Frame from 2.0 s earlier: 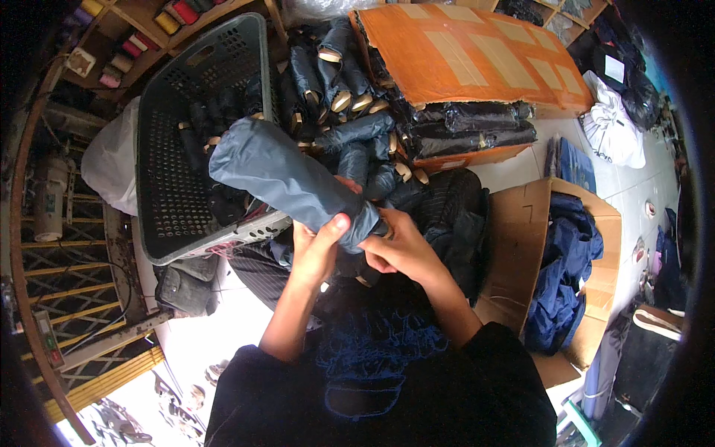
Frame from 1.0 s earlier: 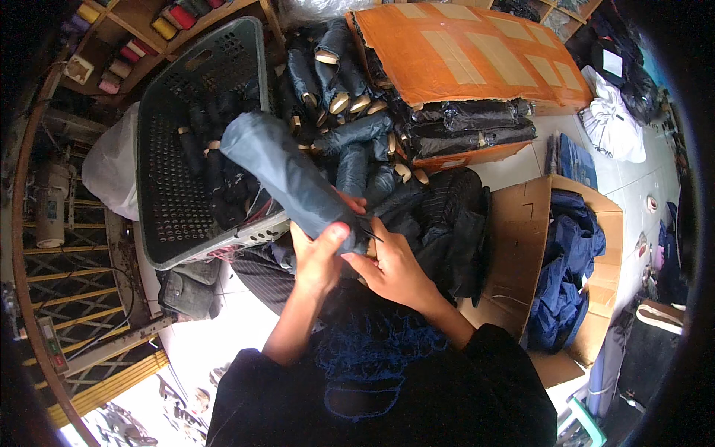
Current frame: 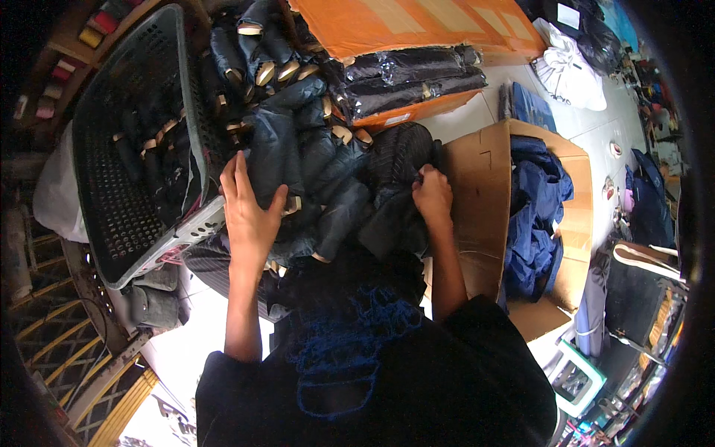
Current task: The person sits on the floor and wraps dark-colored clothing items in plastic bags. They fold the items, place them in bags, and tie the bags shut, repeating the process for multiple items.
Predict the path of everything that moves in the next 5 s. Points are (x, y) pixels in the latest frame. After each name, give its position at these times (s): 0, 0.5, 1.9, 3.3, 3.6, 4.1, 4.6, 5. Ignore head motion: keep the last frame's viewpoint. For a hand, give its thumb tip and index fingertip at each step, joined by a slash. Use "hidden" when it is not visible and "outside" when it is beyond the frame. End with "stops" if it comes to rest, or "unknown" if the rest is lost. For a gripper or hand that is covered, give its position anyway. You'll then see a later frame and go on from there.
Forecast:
folded umbrella in blue-grey sleeve: (271, 154) (265, 183) stops
blue-grey fabric umbrella sleeve: (400, 201) (352, 183) (360, 193) (298, 163) (284, 194) (308, 187) (311, 167) (334, 174)
folded blue-grey umbrella with tan handle: hidden hidden hidden (203, 125) (104, 134) (367, 200) (401, 232) (381, 236)
left hand: (279, 188)/(243, 153) (334, 185)/(322, 179) (293, 264)/(258, 248) (194, 144)/(187, 126) (105, 146)/(108, 141) (290, 231)/(294, 204) (315, 212)/(316, 204) (346, 208)/(345, 202)
right hand: (412, 183)/(423, 170) (372, 152)/(377, 134) (379, 175)/(383, 187) (307, 189)/(310, 173) (306, 187)/(301, 166) (372, 174)/(356, 168) (405, 219)/(382, 212) (380, 251)/(378, 211)

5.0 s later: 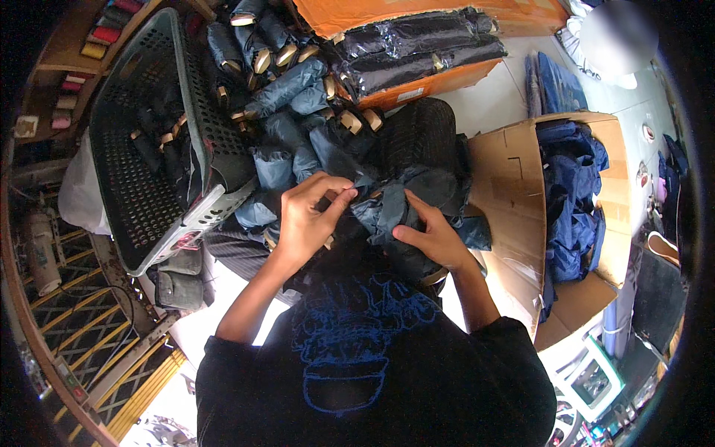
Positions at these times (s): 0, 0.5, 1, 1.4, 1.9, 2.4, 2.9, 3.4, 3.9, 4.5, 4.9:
blue-grey fabric umbrella sleeve: (336, 156) (337, 176) (349, 190) (356, 177) (348, 183) (314, 195) (313, 182) (354, 174) (354, 179) (357, 180) (339, 182)
folded blue-grey umbrella with tan handle: (391, 221) (398, 223) (397, 225) (390, 226) (388, 218) (371, 238) (369, 231) (378, 231) (368, 236) (368, 245) (370, 241)
left hand: (351, 192)/(349, 186) (350, 206)/(348, 202) (352, 218)/(348, 210) (343, 209)/(338, 202) (349, 218)/(347, 208) (343, 236)/(344, 235) (346, 233)/(347, 224) (356, 226)/(355, 210) (349, 221)/(356, 206) (347, 235)/(357, 225) (347, 235)/(353, 226)
right hand: (389, 237)/(390, 194) (392, 243)/(397, 196) (387, 253)/(394, 194) (391, 263)/(374, 201) (381, 247)/(388, 193) (365, 254)/(375, 206) (369, 244)/(380, 203) (379, 234)/(386, 197) (371, 235)/(382, 203) (366, 236)/(378, 221) (359, 240)/(371, 210)

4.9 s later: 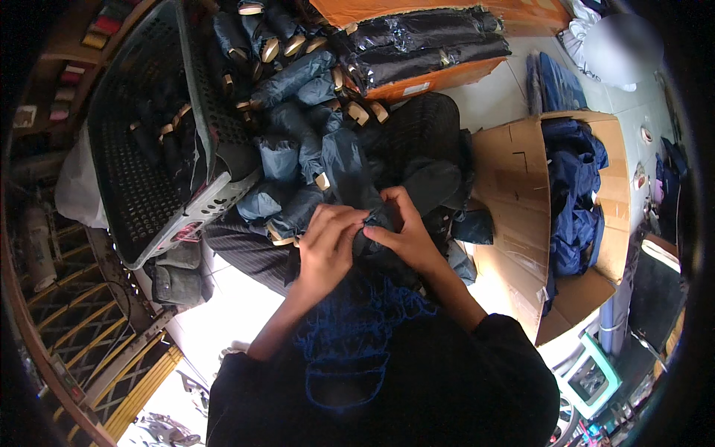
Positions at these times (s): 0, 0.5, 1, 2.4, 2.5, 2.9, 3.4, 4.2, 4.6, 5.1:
blue-grey fabric umbrella sleeve: (350, 171) (353, 158) (344, 164) (282, 173) (282, 173) (278, 169) (295, 168) (353, 171) (350, 162) (344, 156)
folded blue-grey umbrella with tan handle: (377, 232) (367, 230) (367, 232) (365, 219) (361, 220) (407, 238) (397, 245) (396, 211) (400, 209) (389, 212)
left hand: (355, 226)/(362, 216) (338, 224)/(337, 216) (337, 221)/(345, 209) (356, 241)/(325, 191) (362, 241)/(344, 194) (336, 204)/(329, 183) (289, 209)/(278, 206) (355, 205)/(347, 203) (366, 216)/(358, 212) (354, 207)/(353, 191)
right hand: (366, 231)/(378, 201) (364, 222)/(378, 195) (372, 220)/(381, 192) (368, 247)/(369, 185) (368, 251)/(367, 187) (427, 212)/(399, 209) (417, 237)/(384, 208) (390, 218)/(398, 180) (387, 227)/(397, 187) (384, 213)/(397, 182)

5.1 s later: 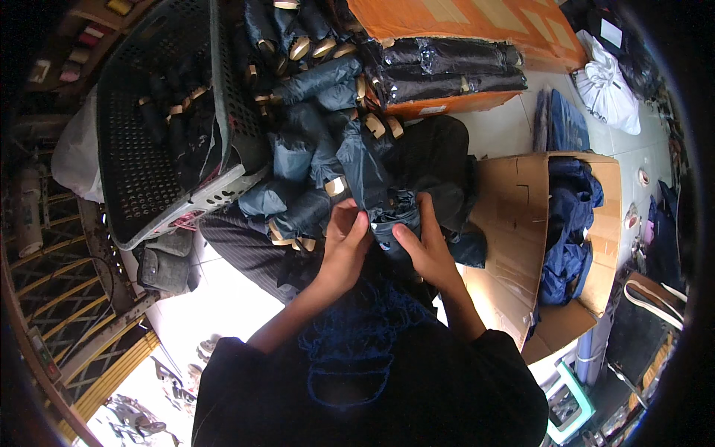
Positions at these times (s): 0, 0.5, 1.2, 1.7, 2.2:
blue-grey fabric umbrella sleeve: (363, 167) (351, 174) (352, 185) (359, 185) (352, 180)
folded blue-grey umbrella with tan handle: (395, 226) (390, 225) (379, 234) (373, 237) (366, 233)
left hand: (362, 217)/(362, 200) (365, 217)/(371, 193) (377, 228)/(373, 207) (373, 220)/(374, 208) (373, 226)/(373, 213)
right hand: (391, 226)/(406, 198) (381, 229)/(399, 186) (385, 225)/(394, 199) (386, 221)/(397, 203) (381, 232)/(381, 216)

